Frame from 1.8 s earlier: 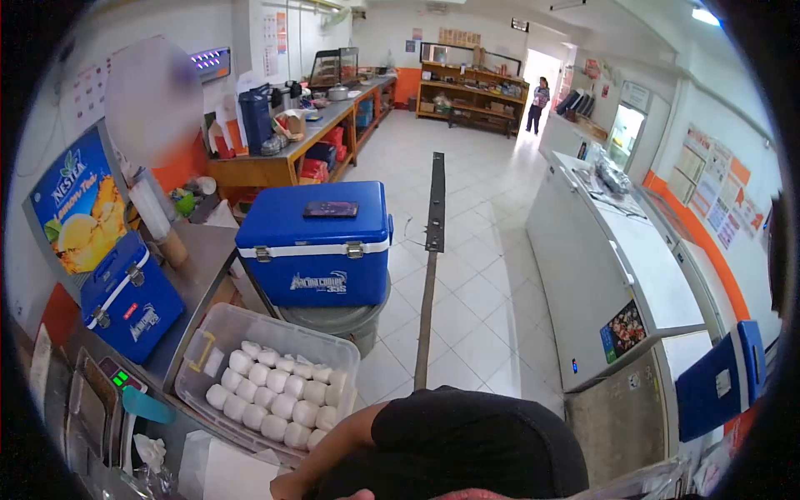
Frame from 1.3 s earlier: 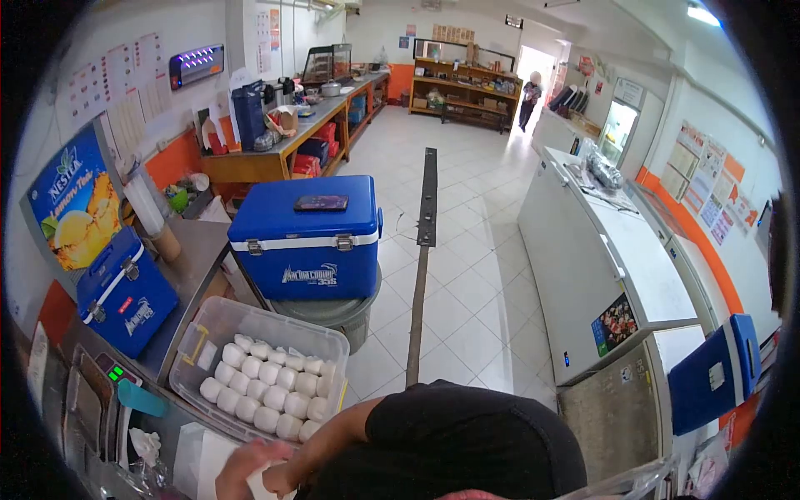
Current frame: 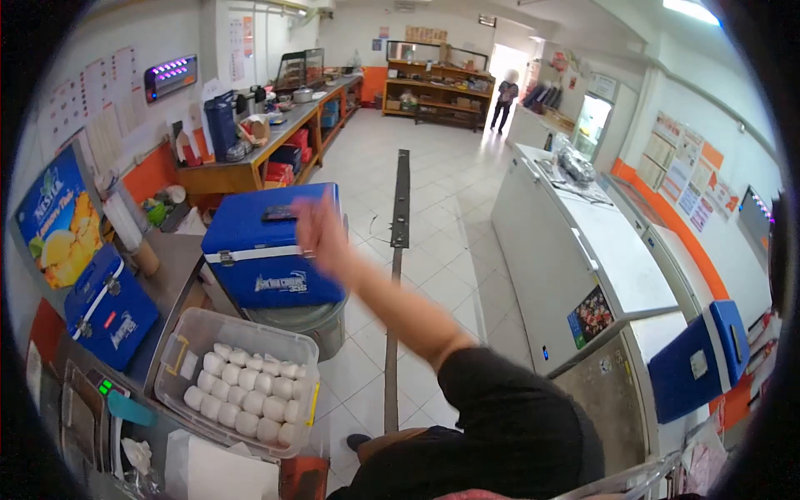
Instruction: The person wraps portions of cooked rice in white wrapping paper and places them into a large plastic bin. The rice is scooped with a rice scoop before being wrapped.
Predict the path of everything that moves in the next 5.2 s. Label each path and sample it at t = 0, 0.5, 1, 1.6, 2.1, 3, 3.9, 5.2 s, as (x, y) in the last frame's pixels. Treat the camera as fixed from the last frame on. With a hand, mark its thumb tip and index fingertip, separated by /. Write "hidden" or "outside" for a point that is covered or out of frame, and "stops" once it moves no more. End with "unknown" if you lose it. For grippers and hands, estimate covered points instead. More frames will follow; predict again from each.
white paper rice wrapper: (231, 475) (231, 475) (231, 475) (231, 475) (231, 475) (231, 475) outside (201, 431)

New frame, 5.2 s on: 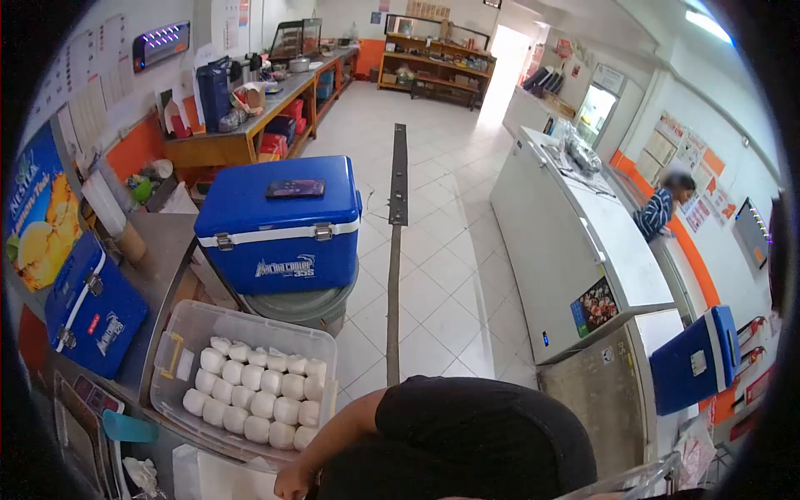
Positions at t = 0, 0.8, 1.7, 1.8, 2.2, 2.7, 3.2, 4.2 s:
white paper rice wrapper: (238, 481) (265, 496) (283, 494) (282, 493) (244, 482) (243, 482) (248, 469) (245, 465)
right hand: (298, 499)/(294, 498) outside (262, 483)/(252, 476) (247, 474)/(240, 468) (204, 478)/(185, 469) outside outside (253, 490)/(233, 491)

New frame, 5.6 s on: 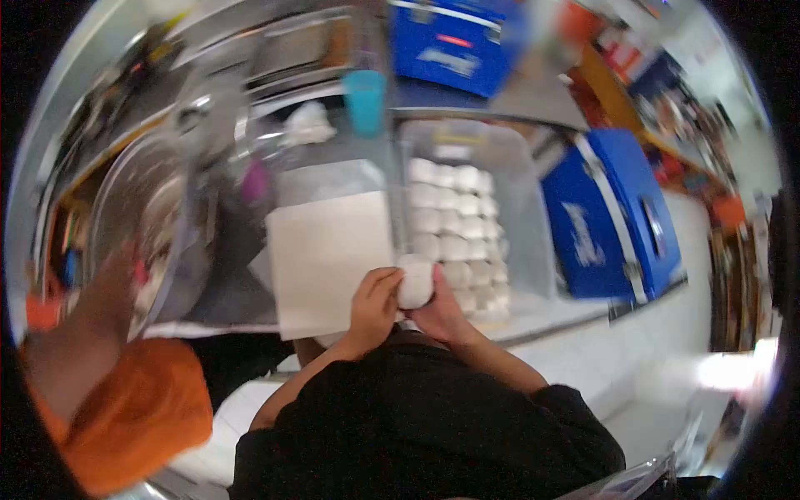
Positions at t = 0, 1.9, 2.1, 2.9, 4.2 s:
left hand: (393, 290)/(399, 274) (323, 330)/(327, 320) (253, 425)/(256, 419) (292, 279)/(288, 278) (324, 255)/(322, 242)
right hand: (438, 265)/(406, 263) (370, 328)/(369, 324) (367, 317)/(367, 317) (367, 267)/(366, 259) (374, 292)/(360, 279)

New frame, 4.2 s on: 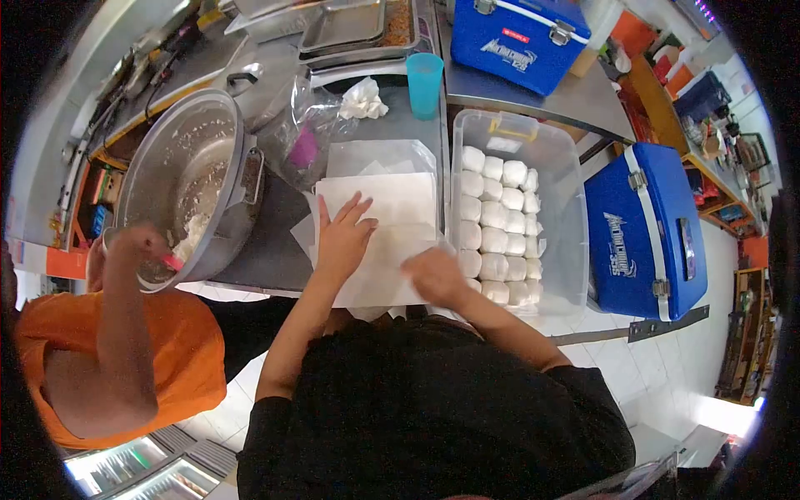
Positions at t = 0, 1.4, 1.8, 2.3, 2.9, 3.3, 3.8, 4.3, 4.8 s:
white paper rice wrapper: (390, 244) (381, 237) (384, 247) (422, 259) (515, 212) (511, 198) stops
left hand: (370, 229)/(370, 215) (359, 234)/(353, 232) (363, 251)/(360, 249) (400, 270)/(402, 262) (419, 310)/(434, 299) (366, 332)/(376, 317) (366, 309)/(367, 294) (363, 295)/(363, 292) (365, 290)/(360, 288)
right hand: (416, 271)/(404, 256) (406, 242)/(408, 229) (406, 256)/(406, 249) (435, 249)/(418, 247) (511, 209)/(522, 205) (495, 184)/(502, 190) (444, 231)/(443, 221) (398, 299)/(403, 289) (393, 285)/(404, 276)

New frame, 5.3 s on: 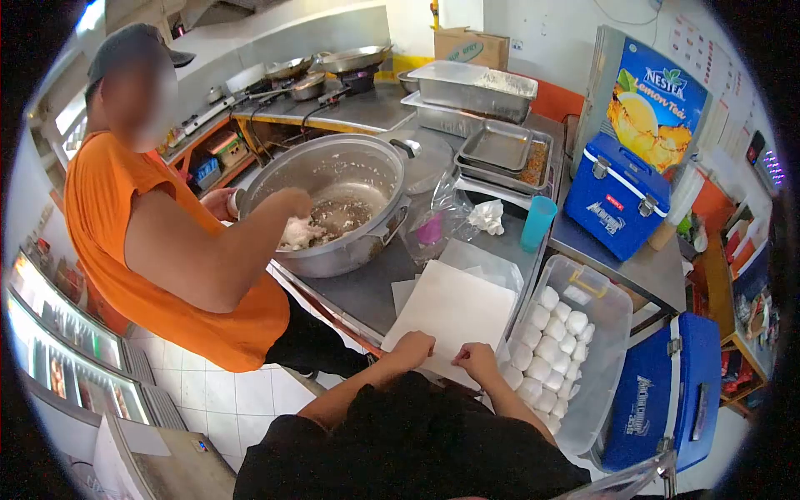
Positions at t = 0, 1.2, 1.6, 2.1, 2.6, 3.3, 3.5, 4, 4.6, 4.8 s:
left hand: (429, 351)/(427, 350) (416, 359)/(419, 352) (412, 360)/(414, 350) (412, 361)/(414, 350) (412, 361)/(414, 349) (412, 361)/(415, 349) (412, 360)/(415, 349) (410, 360)/(414, 350) (394, 350)/(396, 345) (397, 338)/(399, 335)
right hand: (452, 361)/(459, 357) (461, 373)/(457, 367) (462, 373)/(459, 369) stops

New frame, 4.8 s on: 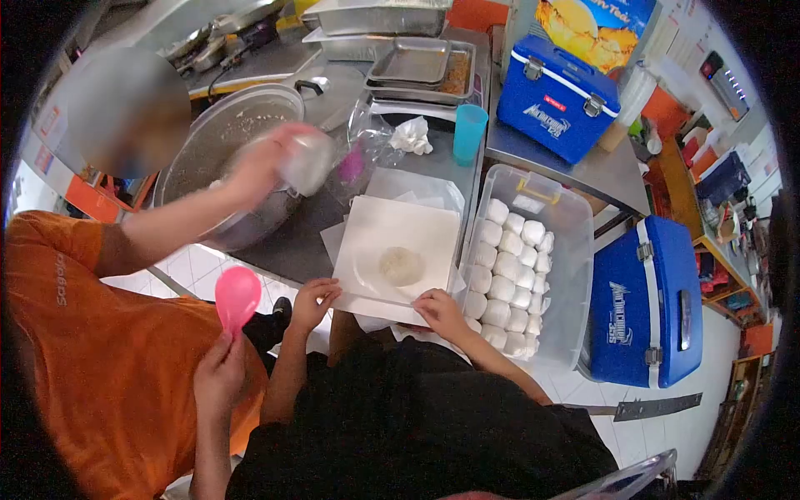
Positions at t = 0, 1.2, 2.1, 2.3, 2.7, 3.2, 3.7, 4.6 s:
white paper rice wrapper: (399, 262) (402, 255) (397, 266) (399, 266) (397, 265) (403, 258) (406, 263) (540, 237)
left hand: (337, 291)/(339, 287) (394, 279)/(399, 257) (391, 283)/(401, 272) (388, 289)/(403, 273) (369, 276)/(374, 267) (384, 242)/(387, 239) (387, 262)/(389, 256) (416, 296)/(421, 275)
right hand: (420, 309)/(417, 305) (440, 228)/(450, 215) (441, 287)/(439, 269) (430, 279)/(431, 264) (422, 288)/(421, 276) (422, 262)/(428, 249) (423, 278)/(423, 268) (527, 247)/(548, 250)

